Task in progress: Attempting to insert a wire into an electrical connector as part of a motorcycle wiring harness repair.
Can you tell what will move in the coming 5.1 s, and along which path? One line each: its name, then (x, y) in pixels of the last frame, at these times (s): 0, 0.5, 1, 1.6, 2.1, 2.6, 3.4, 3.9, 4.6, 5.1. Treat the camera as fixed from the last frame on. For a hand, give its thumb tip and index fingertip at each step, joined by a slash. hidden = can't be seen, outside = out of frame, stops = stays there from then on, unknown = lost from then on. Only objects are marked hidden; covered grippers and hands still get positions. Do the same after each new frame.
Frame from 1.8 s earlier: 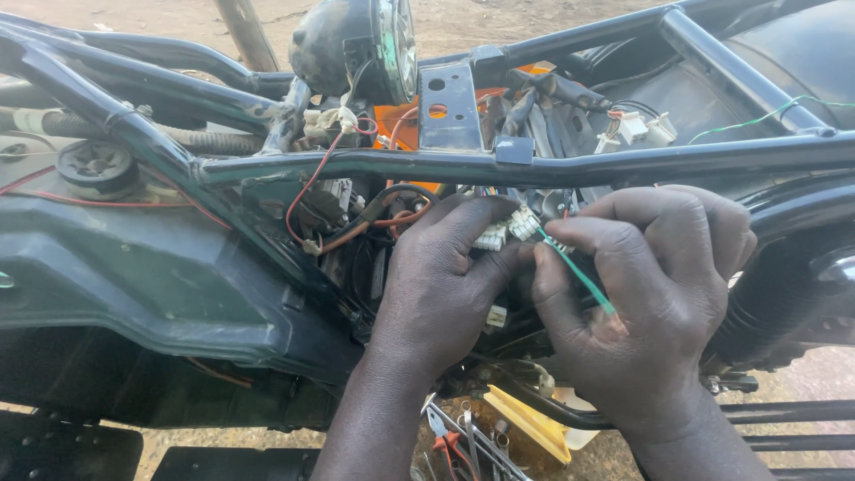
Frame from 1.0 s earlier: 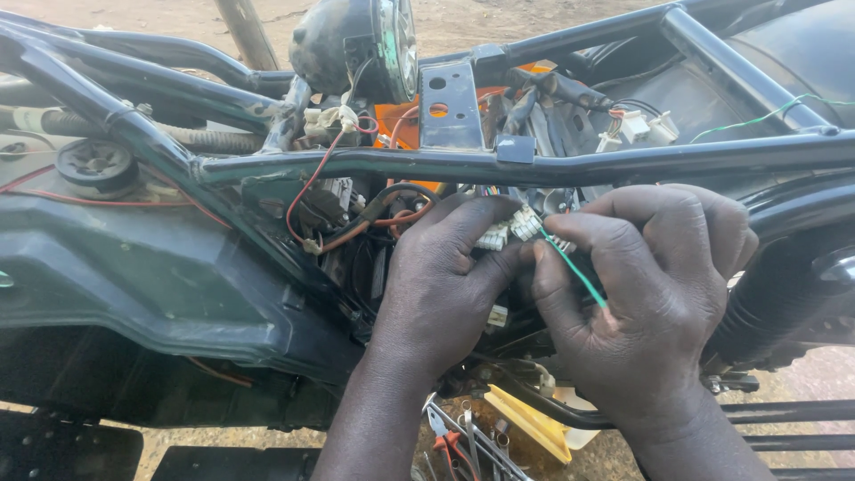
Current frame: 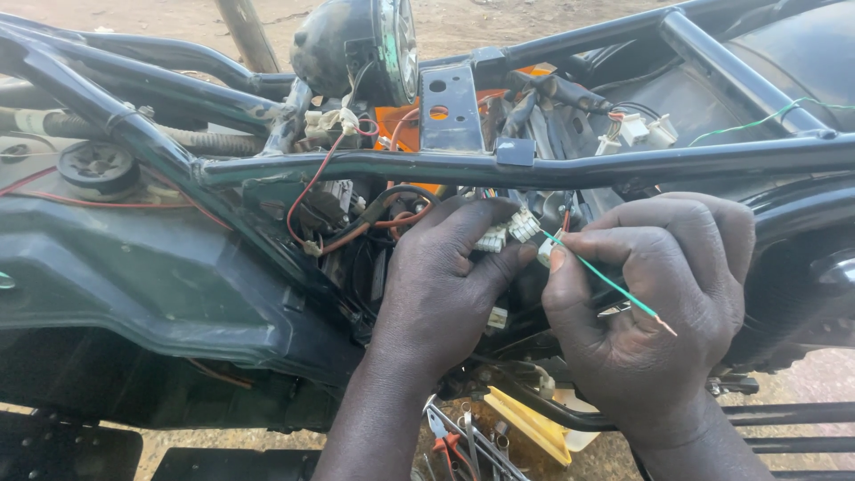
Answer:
short green wire with stripped ends: (605, 281) (606, 281) (605, 279) (596, 279) (593, 277) (584, 277) (595, 287) stops
right hand: (566, 240)/(575, 252) (565, 242)/(574, 254) (564, 238)/(571, 249) (553, 236)/(566, 252) (547, 233)/(556, 250) (548, 235)/(549, 242) (554, 240)/(557, 250) (553, 247)/(558, 260) (551, 244)/(556, 261) (541, 244)/(554, 264)

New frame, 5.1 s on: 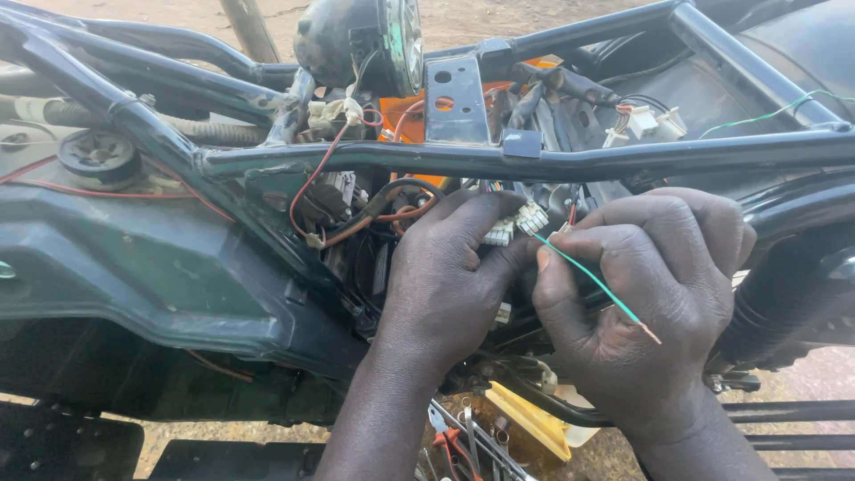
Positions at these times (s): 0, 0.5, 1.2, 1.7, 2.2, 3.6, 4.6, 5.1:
right hand: (548, 237)/(561, 258) (545, 234)/(556, 267) (550, 230)/(558, 247) (547, 230)/(551, 234) (545, 226)/(554, 241) (550, 229)/(556, 247) stops

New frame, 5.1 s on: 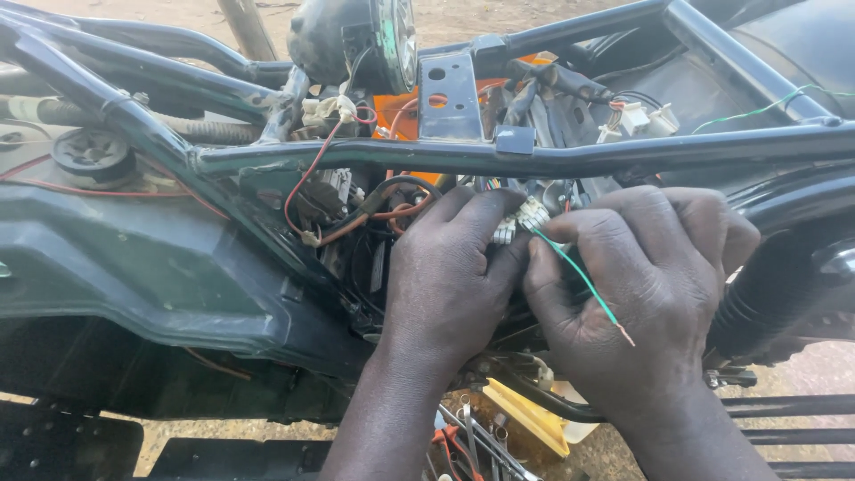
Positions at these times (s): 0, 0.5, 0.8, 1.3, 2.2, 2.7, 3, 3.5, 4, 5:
short green wire with stripped ends: (588, 281) (596, 275) (595, 285) (604, 287) hidden hidden hidden (691, 286) (686, 284) (652, 283)
wide white multi-pin connector: (504, 231) (502, 229) (509, 232) (505, 231) (502, 220) (484, 202) (465, 208) (483, 229) (507, 223) (546, 230)
left hand: (528, 236)/(520, 201) (524, 233)/(522, 200) (534, 242)/(525, 206) (531, 236)/(521, 202) (523, 233)/(528, 199) (504, 227)/(515, 174) (495, 236)/(491, 188) (493, 253)/(491, 206) (523, 250)/(514, 197) (557, 245)/(544, 208)
right hand: (536, 232)/(550, 245) (541, 223)/(550, 238) (548, 231)/(558, 258) (557, 240)/(566, 260) unknown

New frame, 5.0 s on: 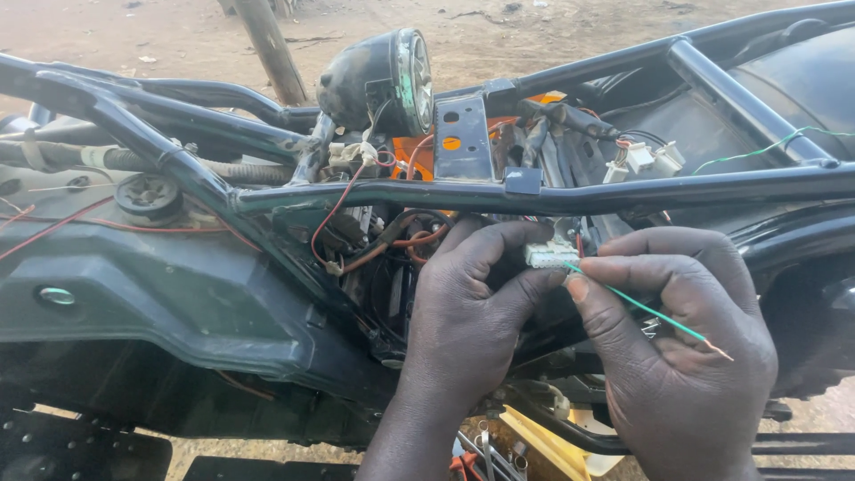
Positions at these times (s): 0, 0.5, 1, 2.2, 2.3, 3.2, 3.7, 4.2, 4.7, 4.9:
short green wire with stripped ends: (648, 309) (681, 316) (657, 314) (641, 318) (637, 319) (624, 322) (627, 330) (624, 324) (623, 330) (616, 330)
left hand: (560, 271)/(548, 236) (550, 268)/(538, 239) (549, 267)/(539, 242) (553, 272)/(542, 241) (553, 272)/(542, 241) (562, 283)/(561, 230) stops
right hand: (576, 268)/(591, 270) (610, 264)/(626, 272) (591, 269)/(602, 273) (589, 270)/(600, 280) (585, 272)/(599, 281) (577, 266)/(589, 278) (575, 260)/(589, 297) (577, 257)/(587, 288) (575, 257)/(588, 284) (567, 261)/(592, 283)

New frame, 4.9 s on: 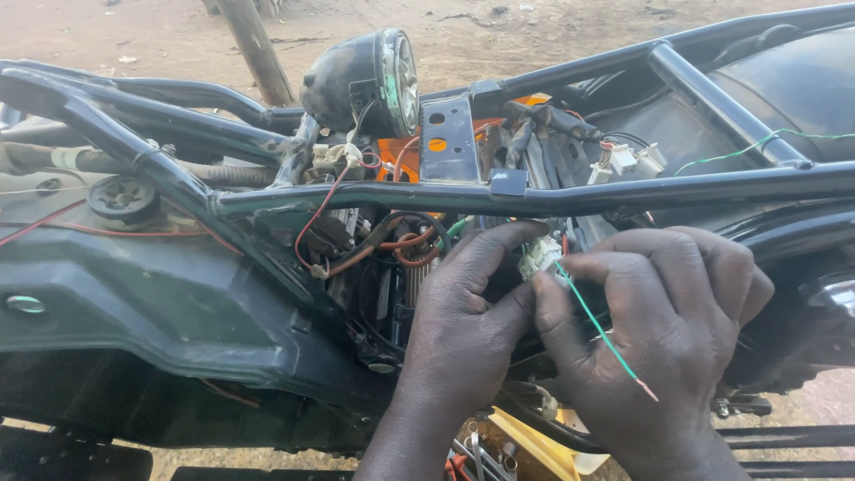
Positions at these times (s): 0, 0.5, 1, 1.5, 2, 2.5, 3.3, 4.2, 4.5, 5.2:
short green wire with stripped ends: (600, 330) (598, 325) (629, 347) (619, 331) (617, 331) (616, 329) (598, 330) (605, 327) (590, 329) (593, 333)
right hand: (551, 262)/(576, 284) (557, 262)/(570, 280) (570, 273)/(586, 307) (561, 269)/(577, 291) (560, 267)/(575, 286) (559, 265)/(573, 283) (552, 265)/(573, 273) (559, 259)/(571, 282) (551, 266)/(568, 274) (557, 269)/(569, 274)

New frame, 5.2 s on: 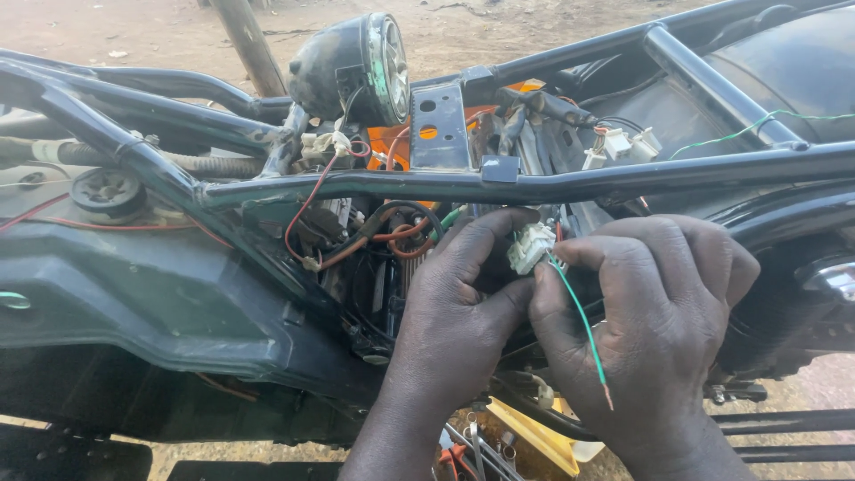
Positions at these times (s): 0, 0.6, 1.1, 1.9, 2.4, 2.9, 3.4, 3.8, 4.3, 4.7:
short green wire with stripped ends: (585, 323) (609, 326) (603, 323) (591, 316) (597, 317) (578, 321) (585, 318) (596, 314) (606, 330) (600, 320)
right hand: (548, 258)/(560, 263) (557, 254)/(573, 280) (547, 251)/(566, 275) (544, 248)/(555, 261) (541, 244)/(557, 256) (534, 247)/(558, 266) (537, 248)/(559, 268) (539, 245)/(562, 273) (552, 261)/(564, 288) (547, 254)/(561, 281)

